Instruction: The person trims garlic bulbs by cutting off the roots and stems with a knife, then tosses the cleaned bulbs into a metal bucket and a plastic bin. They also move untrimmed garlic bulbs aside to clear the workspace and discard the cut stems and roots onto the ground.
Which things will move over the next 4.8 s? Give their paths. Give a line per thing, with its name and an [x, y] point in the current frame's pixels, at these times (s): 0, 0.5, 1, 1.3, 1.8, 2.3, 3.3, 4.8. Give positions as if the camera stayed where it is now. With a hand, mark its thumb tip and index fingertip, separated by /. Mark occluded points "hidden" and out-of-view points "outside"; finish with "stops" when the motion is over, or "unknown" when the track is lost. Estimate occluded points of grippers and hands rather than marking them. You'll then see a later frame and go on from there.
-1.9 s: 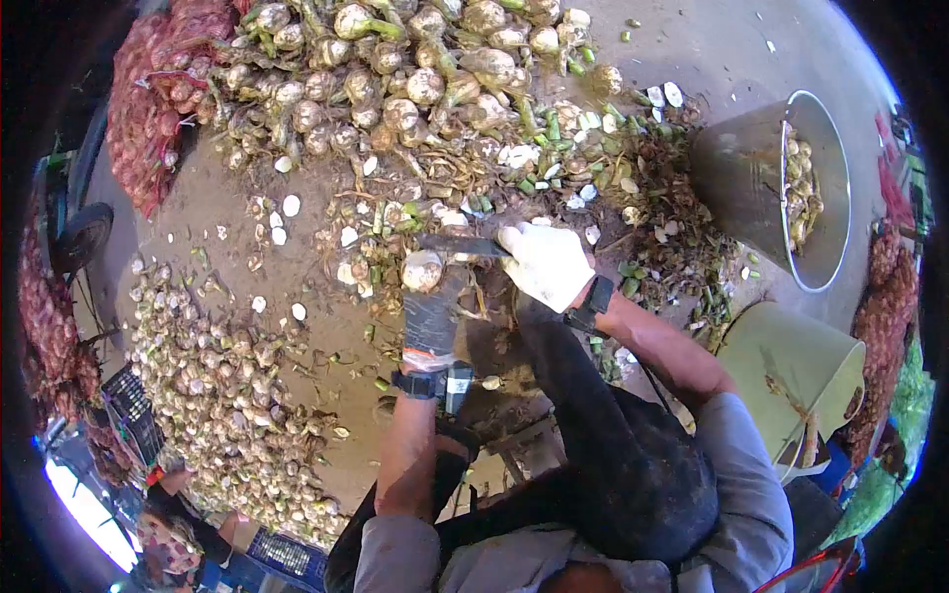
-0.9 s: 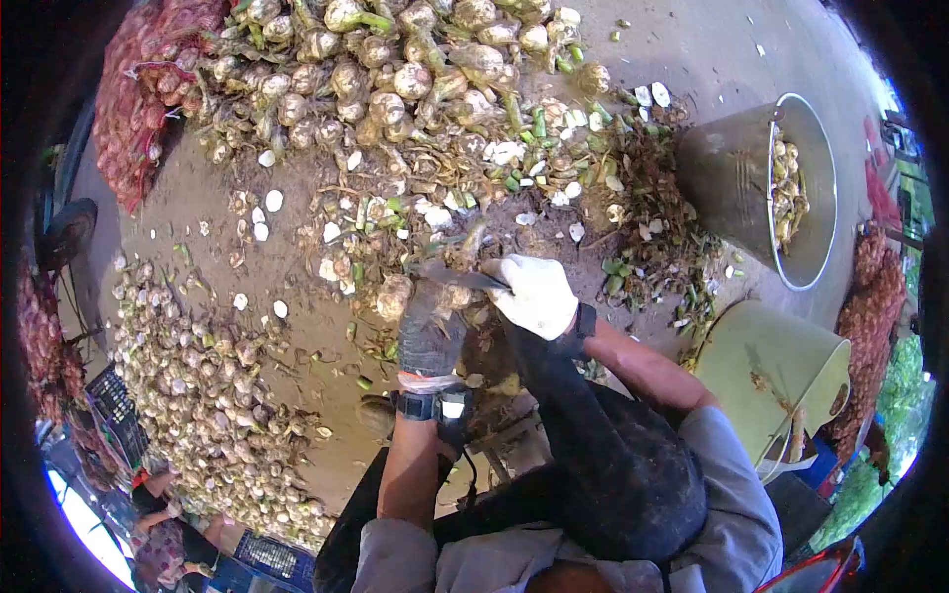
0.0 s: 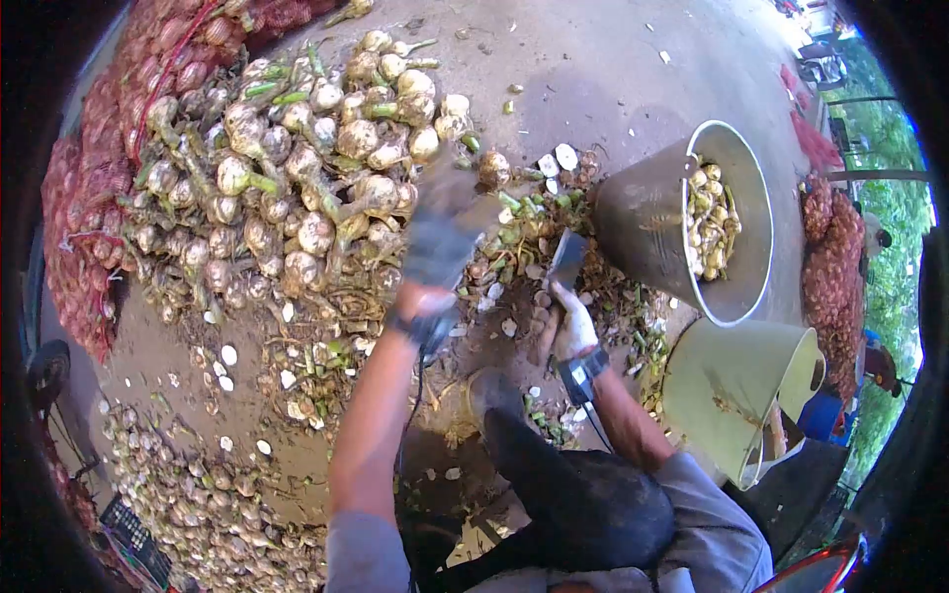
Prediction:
broad-bladed knife: [565, 262] [553, 253] [437, 343] [426, 358] [415, 399] [400, 428] [461, 361] [397, 371]
large garlic bulb: hidden hidden [407, 419] [452, 437] [422, 406] [393, 421] [394, 438] [322, 405]
round tan garlic bulb: hidden hidden [407, 262] [407, 262] [407, 262] [407, 262] [407, 262] [408, 395]
left hand: [485, 195]/[452, 155] [451, 230]/[445, 214] [415, 396]/[403, 376] [468, 438]/[440, 405] [430, 424]/[409, 404] [425, 429]/[412, 415] [425, 446]/[412, 424] [364, 405]/[364, 400]
right hand: [555, 285]/[551, 283] [541, 287]/[538, 287] [466, 356]/[468, 342] [464, 390]/[454, 400] [418, 421]/[430, 399] [442, 424]/[440, 411] [487, 367]/[488, 360] [433, 378]/[435, 365]

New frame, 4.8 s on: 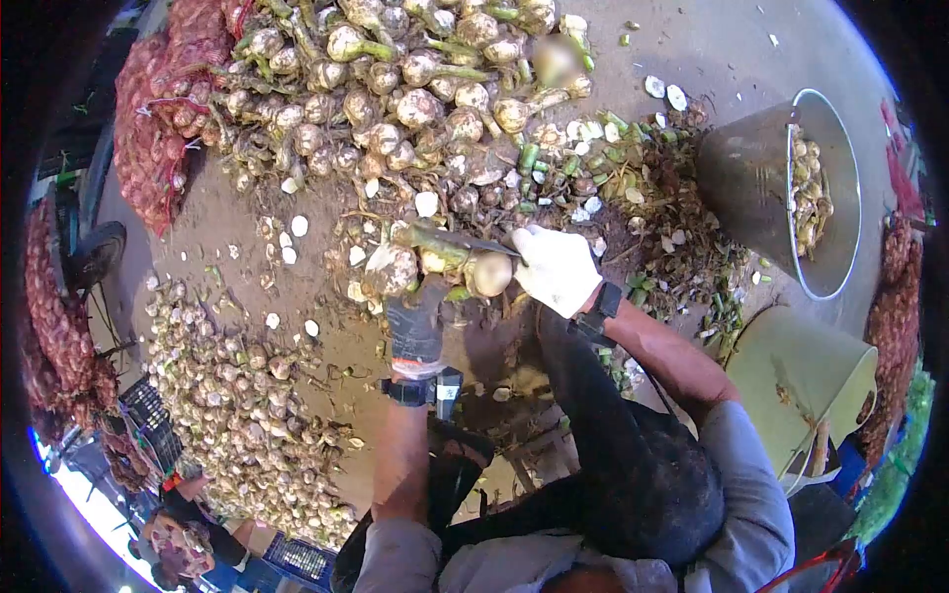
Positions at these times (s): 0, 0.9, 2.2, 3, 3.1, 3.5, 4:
broad-bladed knife: [482, 245] [458, 287] [469, 312] [551, 223] [558, 229] [521, 252] [516, 237]
large garlic bulb: [390, 270] [410, 299] [405, 317] hidden hidden hidden hidden
round tan garlic bulb: [488, 273] [453, 296] [473, 320] hidden hidden hidden hidden
long-stemmed garlic bulb: [440, 258] [494, 256] [494, 256] [494, 256] [501, 248] [495, 290] [536, 272]
left hand: [436, 277]/[437, 275] [431, 313]/[446, 302] [440, 317]/[462, 289] [439, 273]/[439, 253] [523, 251]/[490, 236] [504, 290]/[500, 280] [545, 328]/[518, 275]
right hand: [519, 260]/[524, 247] [509, 292]/[509, 277] [504, 321]/[503, 299] [552, 259]/[557, 248] [560, 262]/[567, 256] [540, 263]/[551, 257] [544, 281]/[545, 266]

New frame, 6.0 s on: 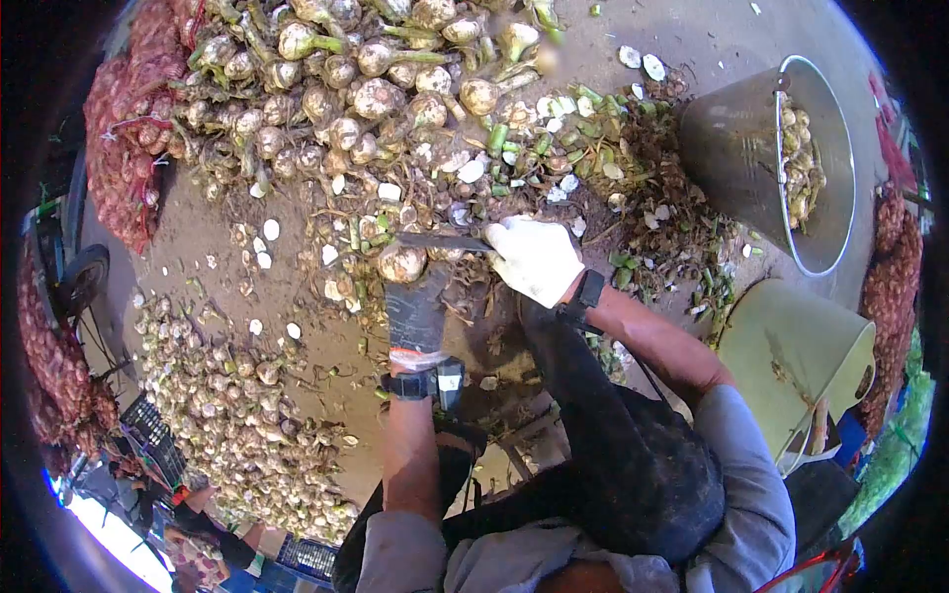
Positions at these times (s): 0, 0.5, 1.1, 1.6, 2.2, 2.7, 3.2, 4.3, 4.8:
broad-bladed knife: [448, 242] [498, 245] [477, 253] [472, 277] [482, 229] [502, 236] [431, 261] [442, 304] [499, 267]
long-stemmed garlic bulb: [400, 262] [396, 282] [409, 288] [434, 305] hidden hidden hidden hidden hidden
small garlic bulb: [445, 249] [444, 271] [457, 282] [478, 294] hidden hidden hidden hidden hidden
pale garlic bulb: hidden hidden hidden hidden [313, 141] [318, 109] [404, 283] [432, 295] [415, 307]
left hand: [440, 267]/[442, 251] [424, 295]/[436, 273] [456, 310]/[450, 280] [471, 312]/[471, 289] [215, 399]/[219, 373] [360, 152]/[343, 124] [415, 289]/[410, 280] [462, 311]/[454, 297] [441, 328]/[424, 299]
right hand: [497, 252]/[504, 242] [519, 258]/[532, 252] [521, 268]/[526, 261] [506, 286]/[508, 270] [513, 264]/[526, 255] [514, 271]/[522, 259] [458, 273]/[473, 262] [484, 302]/[480, 284] [513, 276]/[522, 268]

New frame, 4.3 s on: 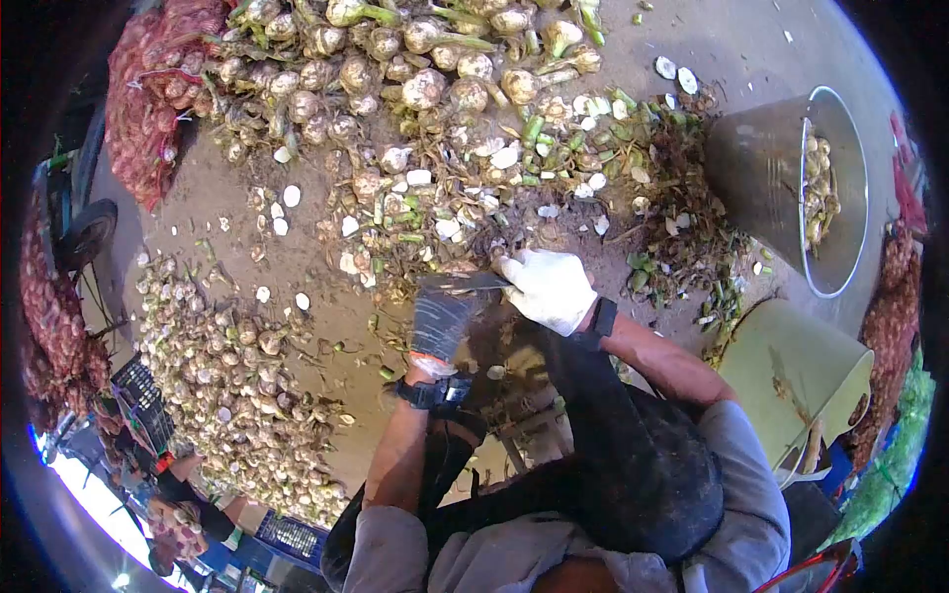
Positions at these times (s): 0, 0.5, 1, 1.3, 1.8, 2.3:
broad-bladed knife: [467, 283] [527, 254] [498, 203] [444, 238] [521, 176] [478, 219]
pale garlic bulb: [454, 276] [438, 284] [387, 192] [402, 249] [428, 267] [439, 279]
brownish garlic bulb: [366, 187] [366, 187] [406, 240] [430, 272] [491, 245] [482, 262]
left hand: [484, 293]/[477, 279] [465, 307]/[449, 277] [393, 203]/[387, 182] [433, 268]/[431, 252] [470, 275]/[456, 248] [483, 293]/[471, 278]
right hand: [510, 285]/[507, 267] [539, 264]/[549, 257] [518, 238]/[528, 224] [489, 250]/[502, 243] [511, 228]/[503, 220] [502, 266]/[501, 244]

